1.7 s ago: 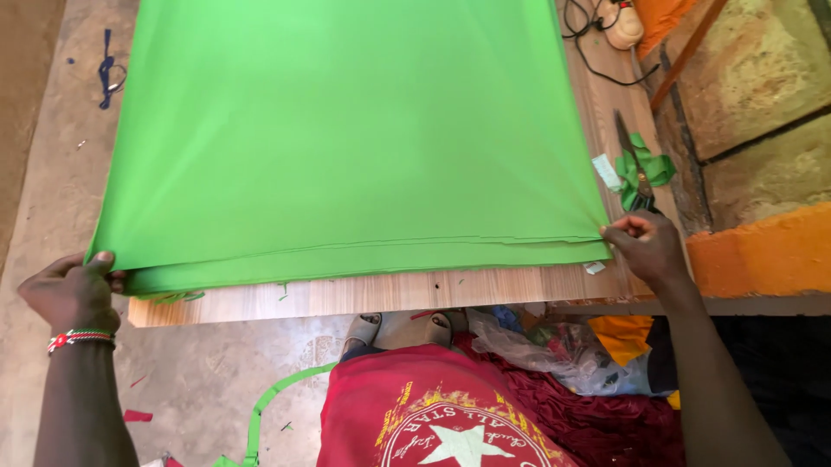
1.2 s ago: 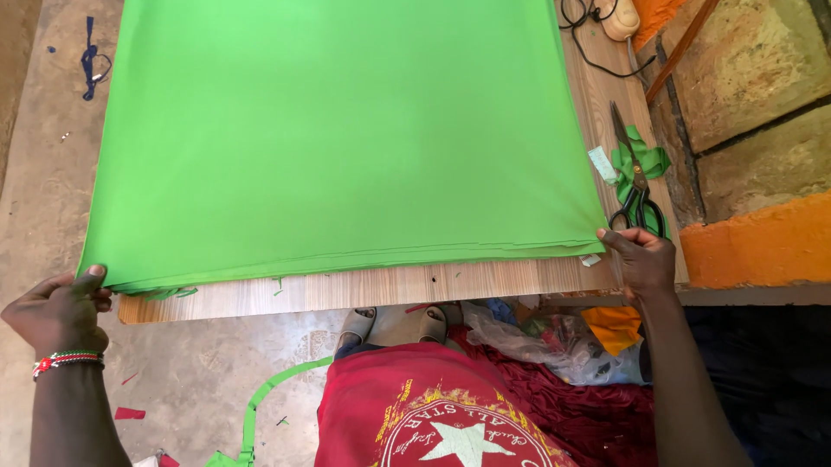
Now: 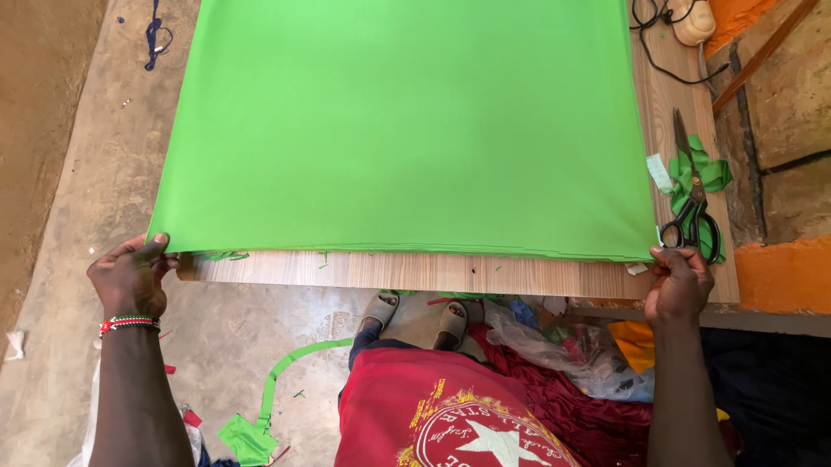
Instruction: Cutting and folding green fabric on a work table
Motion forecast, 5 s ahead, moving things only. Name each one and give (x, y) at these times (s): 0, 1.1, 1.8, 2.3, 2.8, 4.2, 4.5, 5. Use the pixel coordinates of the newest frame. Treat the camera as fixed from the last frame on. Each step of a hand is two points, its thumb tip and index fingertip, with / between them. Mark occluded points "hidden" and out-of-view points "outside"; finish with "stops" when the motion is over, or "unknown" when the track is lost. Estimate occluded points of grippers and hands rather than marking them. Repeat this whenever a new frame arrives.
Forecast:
green fabric sheet: (408, 126) (410, 125) (414, 128) (406, 113) (404, 95) (410, 93) (407, 85) (406, 85)
left hand: (167, 238)/(159, 239) (167, 247)/(160, 243) (176, 243)/(160, 244) (173, 238)/(163, 240) (169, 239)/(164, 239) (154, 248)/(177, 193) (174, 224)/(182, 199) (214, 177)/(170, 180)
right hand: (657, 249)/(670, 258) (664, 254)/(673, 261) (656, 254)/(662, 264) (545, 177)/(563, 153) (566, 168)/(610, 137) (577, 170)/(620, 138) (579, 169)/(622, 139) (581, 170)/(626, 138)

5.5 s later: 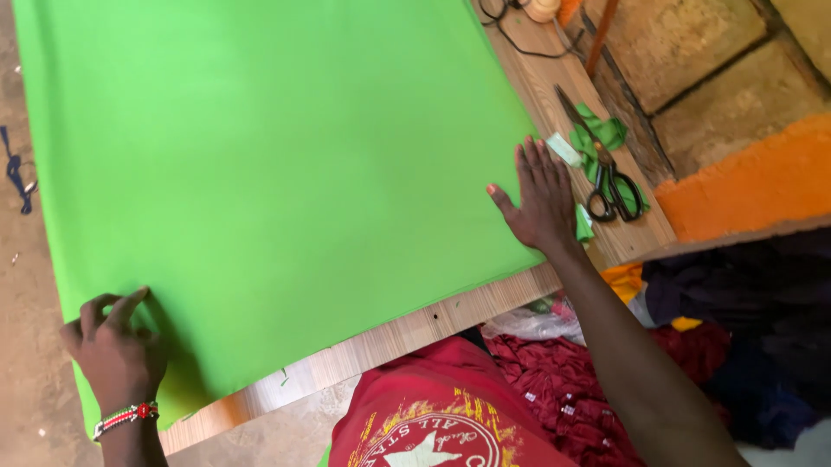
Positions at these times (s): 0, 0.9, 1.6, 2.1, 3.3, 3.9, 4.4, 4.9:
green fabric sheet: (279, 169) (294, 184) (292, 178) (284, 158) (264, 103) (287, 101) (319, 96) (321, 86)
left hand: (137, 342)/(143, 290) (165, 280)/(147, 262) (333, 191)/(273, 156) (329, 193)/(266, 154) (332, 187)/(273, 145) (333, 193)/(274, 151) (350, 196)/(303, 157) (564, 234)/(571, 189)
right hand: (492, 191)/(520, 146) (505, 194)/(530, 147) (498, 199)/(522, 155) (494, 187)/(523, 161) (417, 107)/(438, 58) (541, 180)/(535, 150) (562, 188)/(566, 176) (574, 189)/(567, 169)

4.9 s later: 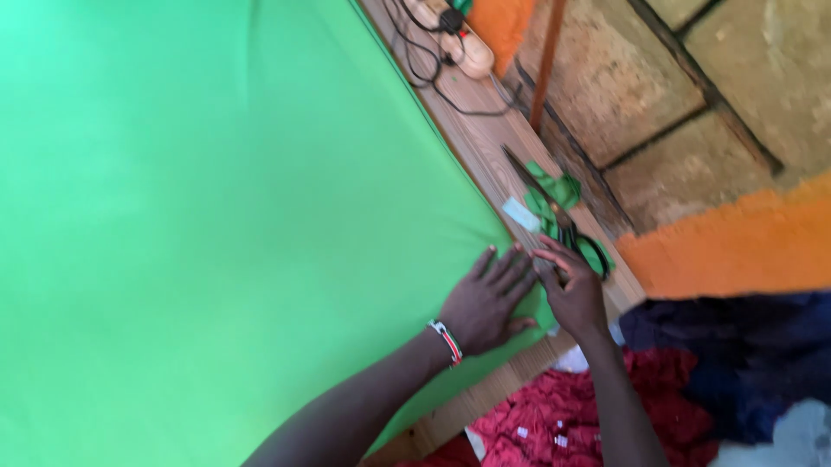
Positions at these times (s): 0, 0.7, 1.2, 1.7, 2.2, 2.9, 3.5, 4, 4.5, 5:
green fabric sheet: (240, 208) (142, 134) (176, 158) (197, 199) (245, 297) (234, 301) (271, 137) stops
right hand: (541, 267)/(531, 246) (361, 107)/(379, 61) (360, 108)/(381, 63) (372, 110)/(391, 61) (455, 280)/(446, 249) (524, 308)/(516, 302) outside/(325, 458) outside outside outside

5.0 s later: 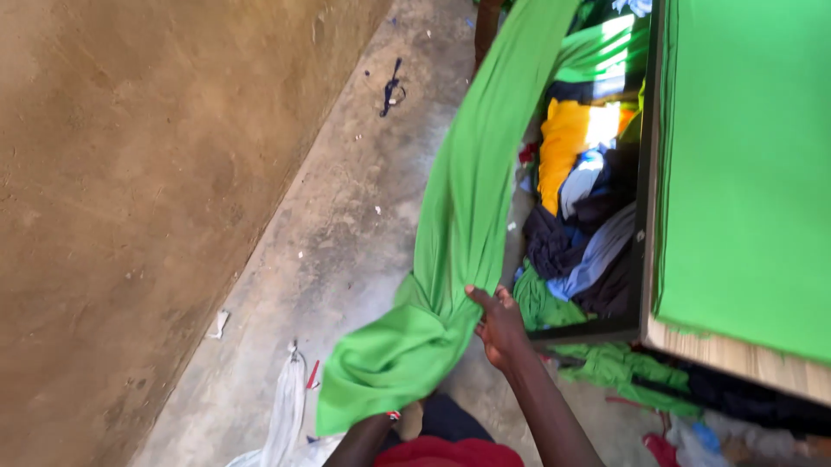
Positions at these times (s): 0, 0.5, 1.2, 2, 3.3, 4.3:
green fabric sheet: (465, 201) (523, 258) (423, 238) (490, 274) (495, 285) (467, 261)
left hand: (409, 275)/(370, 231) (369, 396)/(384, 379) (452, 376)/(454, 374) (473, 393)/(469, 393) (457, 427)/(440, 443) (409, 399)/(423, 393)
right hand: (466, 285)/(475, 283) (533, 365)/(526, 358) (475, 427)/(466, 432) (490, 439)/(476, 450) (450, 465)/outside (478, 434)/(470, 438)

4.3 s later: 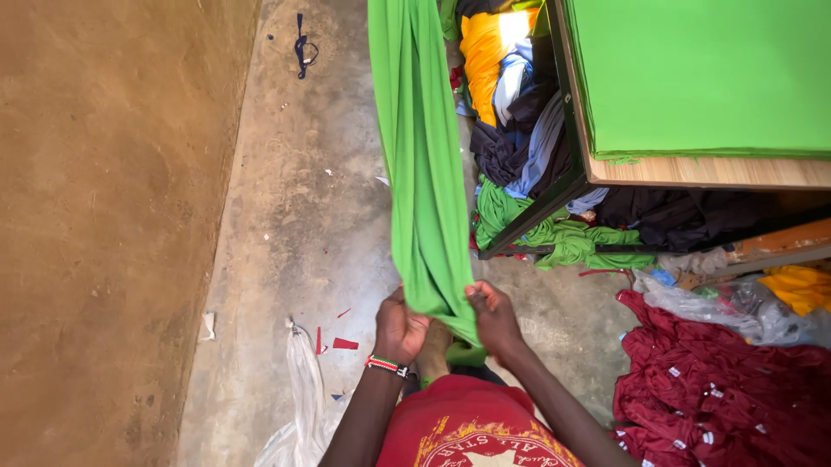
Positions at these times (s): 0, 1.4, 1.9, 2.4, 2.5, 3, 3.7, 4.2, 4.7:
green fabric sheet: (422, 156) (436, 163) (436, 174) (421, 159) (420, 165) (428, 184) (404, 175) (397, 177) (445, 169)
left hand: (408, 282)/(419, 274) (443, 238)/(434, 241) (395, 303)/(364, 316) (469, 330)/(457, 329) (454, 343)/(442, 338) (407, 387)/(401, 373) (408, 289)/(410, 294) (428, 254)/(432, 249) (353, 309)/(348, 326)
right hand: (475, 290)/(469, 296) (523, 320)/(524, 336) (588, 282)/(581, 275) (449, 273)/(439, 256) (463, 266)/(459, 242) (507, 246)/(504, 227) (453, 282)/(453, 294) (471, 325)/(466, 332) (599, 265)/(598, 272)

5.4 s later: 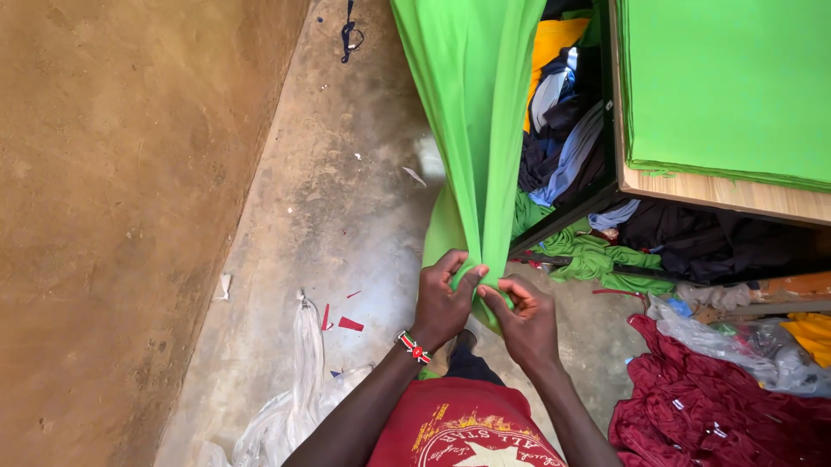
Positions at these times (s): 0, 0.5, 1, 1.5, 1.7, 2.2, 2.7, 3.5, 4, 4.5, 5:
green fabric sheet: (474, 136) (451, 131) (429, 150) (489, 139) (479, 132) (449, 130) (430, 151) (443, 139) (440, 154) (448, 160) (442, 166)
left hand: (478, 267)/(475, 271) (472, 274)/(471, 280) (467, 279)/(470, 283) (466, 273)/(471, 276) (466, 267)/(470, 269) (454, 260)/(456, 263) (448, 269)/(453, 269) (451, 275)/(455, 277) (452, 265)/(453, 279) (454, 264)/(457, 272) (449, 275)/(456, 275)
right hand: (485, 292)/(485, 290) (479, 293)/(475, 297) (473, 294)/(469, 298) (472, 288)/(468, 294) (474, 283)/(470, 290) (465, 281)/(468, 281) (461, 285)/(458, 280) (462, 294)/(461, 288) (458, 288)/(459, 284) stops

